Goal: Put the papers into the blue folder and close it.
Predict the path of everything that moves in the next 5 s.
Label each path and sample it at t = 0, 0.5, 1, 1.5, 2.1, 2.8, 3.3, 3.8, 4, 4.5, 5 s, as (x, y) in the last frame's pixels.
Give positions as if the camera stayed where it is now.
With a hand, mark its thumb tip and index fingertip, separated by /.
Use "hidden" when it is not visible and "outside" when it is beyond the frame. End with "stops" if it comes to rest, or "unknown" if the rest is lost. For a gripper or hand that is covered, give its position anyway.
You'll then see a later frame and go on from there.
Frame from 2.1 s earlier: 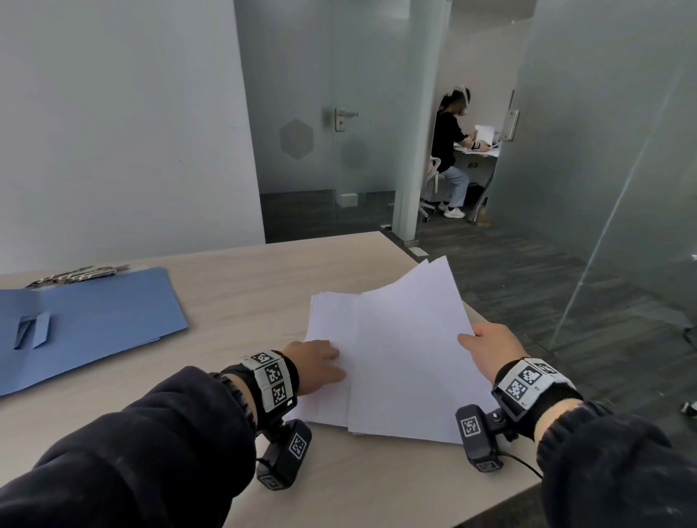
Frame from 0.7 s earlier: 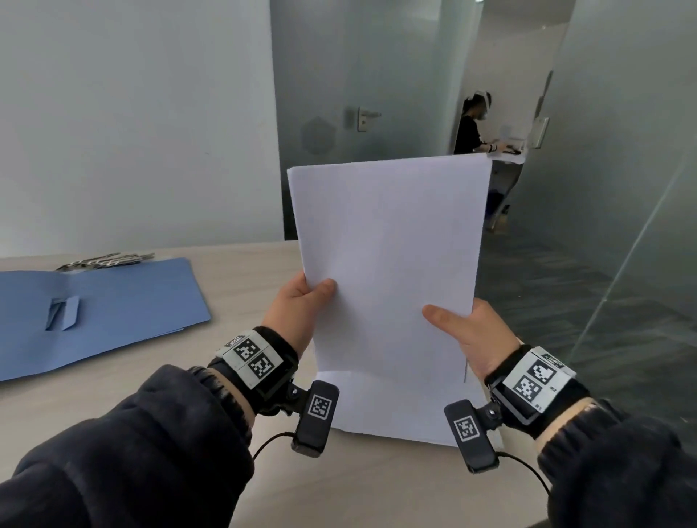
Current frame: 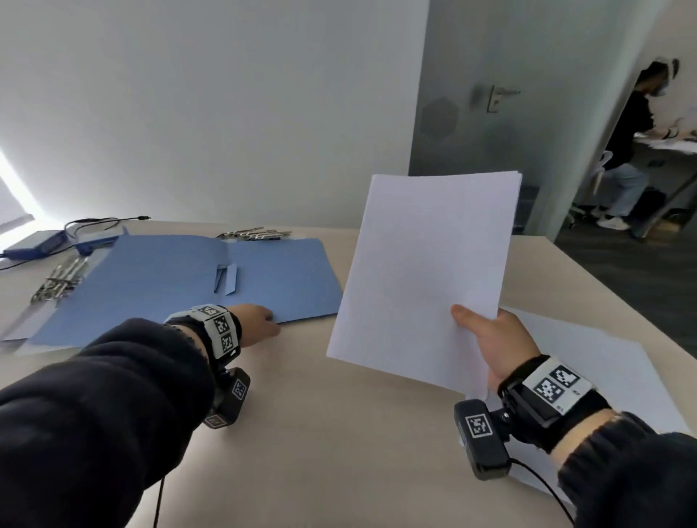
stack of white paper: (427, 278) (371, 305) (339, 317) (329, 331) (329, 332) (341, 391) (345, 395) hidden hidden hidden hidden
blue folder: (202, 283) (190, 333) (174, 333) (180, 323) (193, 320) (310, 336) (305, 342) (307, 324) (317, 320) (324, 339) (316, 354)
left hand: (277, 324)/(268, 316) (272, 382)/(295, 375) (177, 359)/(161, 343) (208, 357)/(214, 327) (222, 367)/(231, 335) (264, 360)/(263, 354) (253, 367)/(259, 346) (249, 363)/(251, 334) (257, 364)/(262, 335) (247, 303)/(241, 287) (239, 316)/(217, 341)
right hand: (454, 306)/(450, 310) (391, 326)/(394, 333) (359, 335)/(370, 345) (351, 346)/(358, 352) (357, 350)/(360, 343) (371, 334)/(366, 341) (384, 327)/(370, 343) (375, 353)/(382, 342) (377, 357)/(367, 352) (384, 371)/(374, 356) (382, 378)/(368, 363)

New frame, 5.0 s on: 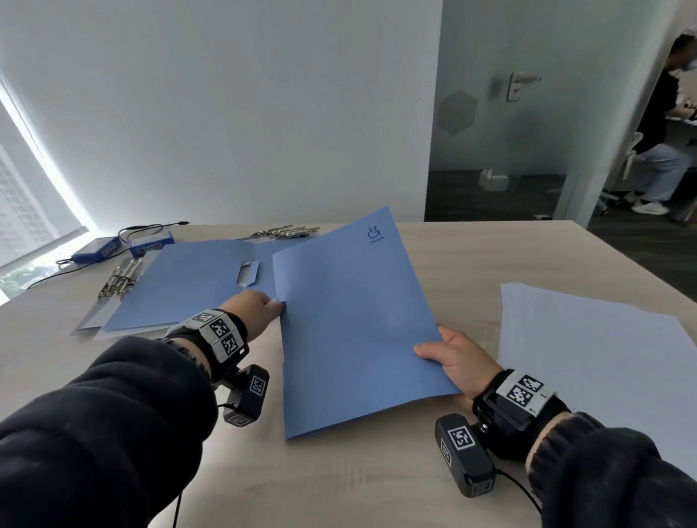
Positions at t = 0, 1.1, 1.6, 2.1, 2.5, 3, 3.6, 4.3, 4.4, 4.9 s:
blue folder: (354, 327) (361, 324) (391, 299) (466, 251) (453, 236) (467, 248) stops
stack of white paper: hidden hidden hidden hidden hidden (569, 382) (569, 382) (583, 383) (590, 383) (602, 325)
left hand: (280, 299)/(263, 321) (304, 356)/(311, 330) (354, 327)/(356, 315) (422, 291)/(431, 291) (423, 305)/(434, 305) (433, 314)/(447, 314) (539, 361)/(539, 351) (545, 371)/(532, 342) (543, 370)/(531, 342) (556, 312)/(544, 301)
right hand: (416, 349)/(401, 337) (415, 347)/(406, 334) (461, 285)/(441, 297) (489, 275)/(483, 275) (480, 251)/(471, 259) (553, 272)/(544, 280) outside outside outside outside

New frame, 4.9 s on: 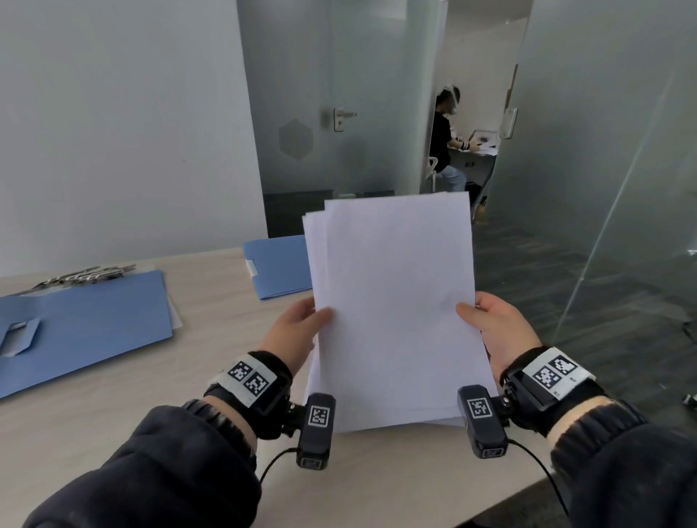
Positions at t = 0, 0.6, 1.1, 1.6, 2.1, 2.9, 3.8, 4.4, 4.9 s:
stack of white paper: (396, 310) (387, 286) (314, 272) (208, 306) (201, 303) (194, 329) (189, 345) (208, 385) hidden
blue folder: (78, 327) (78, 327) (78, 327) outside outside outside (9, 350) (118, 341) (106, 366)
left hand: (333, 311)/(331, 303) (324, 307)/(331, 291) (244, 300)/(253, 299) (20, 348)/(43, 342) (39, 414)/(77, 394) outside (34, 395)/(60, 389) (64, 407)/(71, 402) (54, 429)/(59, 400)
right hand: (458, 309)/(449, 303) (427, 302)/(421, 282) (359, 298)/(348, 284) (234, 327)/(222, 320) (216, 327)/(204, 320) (204, 355)/(196, 343) (198, 364)/(194, 352) (202, 365)/(191, 359) (214, 345)/(202, 354)

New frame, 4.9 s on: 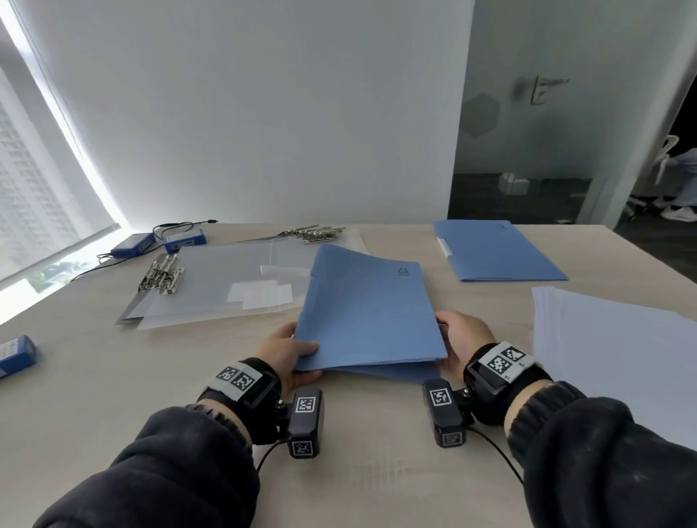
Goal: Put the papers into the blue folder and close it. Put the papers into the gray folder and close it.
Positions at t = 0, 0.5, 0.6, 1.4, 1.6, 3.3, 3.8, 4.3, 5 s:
blue folder: (370, 310) (383, 277) (396, 281) (417, 314) (418, 316) (496, 228) (485, 239) (521, 250) (521, 250)
left hand: (316, 347)/(316, 326) (326, 332)/(325, 311) (334, 332)/(332, 328) (338, 307)/(321, 330) (338, 305)/(338, 325) (409, 306)/(418, 309) (410, 308)/(419, 311) (473, 326)/(490, 327) (569, 374)/(562, 346)
right hand: (433, 315)/(422, 321) (435, 315)/(430, 299) (452, 313)/(447, 297) (499, 335)/(482, 314) (494, 336)/(479, 316) (519, 256)/(515, 255) (513, 256)/(506, 263) outside/(692, 318) outside

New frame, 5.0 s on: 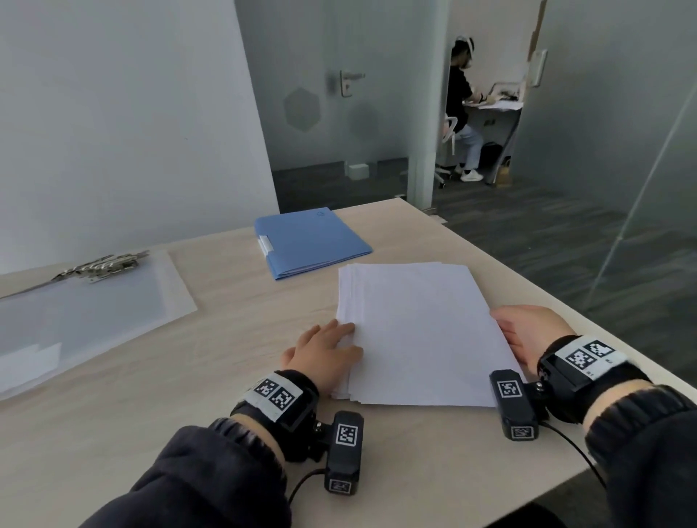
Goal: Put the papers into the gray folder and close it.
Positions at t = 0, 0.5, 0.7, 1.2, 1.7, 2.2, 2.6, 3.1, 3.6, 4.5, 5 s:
stack of white paper: (423, 333) (423, 335) (426, 335) (443, 323) (422, 240) (430, 260) (436, 260) (431, 258) (440, 259) (244, 273) (213, 277)
translucent gray folder with metal clips: (82, 321) (82, 321) (82, 321) (82, 321) (82, 321) (82, 321) (82, 321) (82, 321) (82, 321) outside (33, 400)
left hand: (356, 345)/(354, 320) (360, 348)/(355, 320) (363, 352)/(362, 323) (364, 350)/(355, 321) (353, 248)/(356, 238) (378, 288)/(380, 272) (380, 289)/(380, 272) (374, 291)/(375, 275) (383, 314)/(384, 303) (34, 370)/(35, 354) (88, 455)/(127, 409)
right hand: (488, 319)/(485, 331) (482, 319)/(480, 323) (478, 320)/(477, 324) (494, 320)/(493, 317) (495, 259)/(485, 255) (486, 268)/(482, 246) (486, 279)/(476, 260) (489, 294)/(467, 273) (483, 311)/(464, 287) (255, 309)/(254, 317) (209, 318)/(209, 322)

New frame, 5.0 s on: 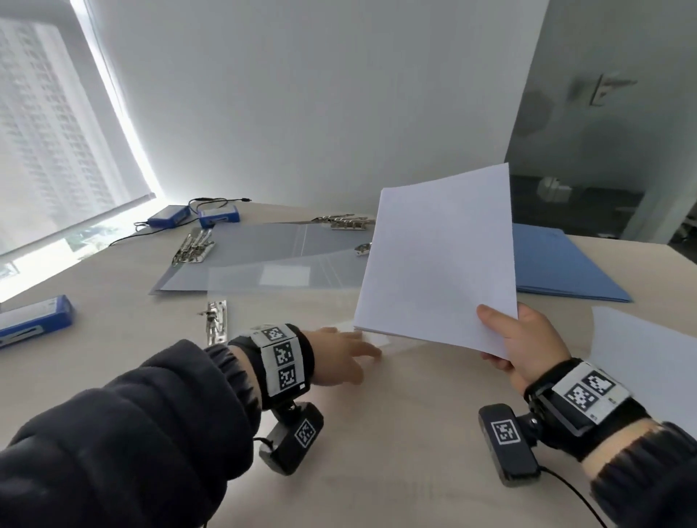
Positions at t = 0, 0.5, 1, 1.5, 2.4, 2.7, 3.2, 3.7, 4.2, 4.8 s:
stack of white paper: (441, 263) (423, 282) (331, 307) (323, 321) (318, 338) (318, 337) (318, 338) (319, 338) (326, 322) (326, 322)
translucent gray folder with metal clips: (316, 310) (411, 304) stops
left hand: (354, 374)/(377, 351) (298, 332)/(322, 321) (248, 314)/(247, 314) (243, 304)/(245, 312) (243, 305)/(245, 312) (237, 310)/(246, 318) (251, 350)/(250, 331) (258, 352)/(244, 311) (267, 333)/(257, 305) (573, 373)/(575, 372)
right hand: (478, 308)/(476, 312) (456, 321)/(455, 325) (374, 329)/(373, 331) (367, 338)/(367, 342) (380, 347)/(363, 323) (381, 348)/(364, 323) (383, 348)/(366, 322) (377, 348)/(362, 322) (406, 342)/(398, 338) outside

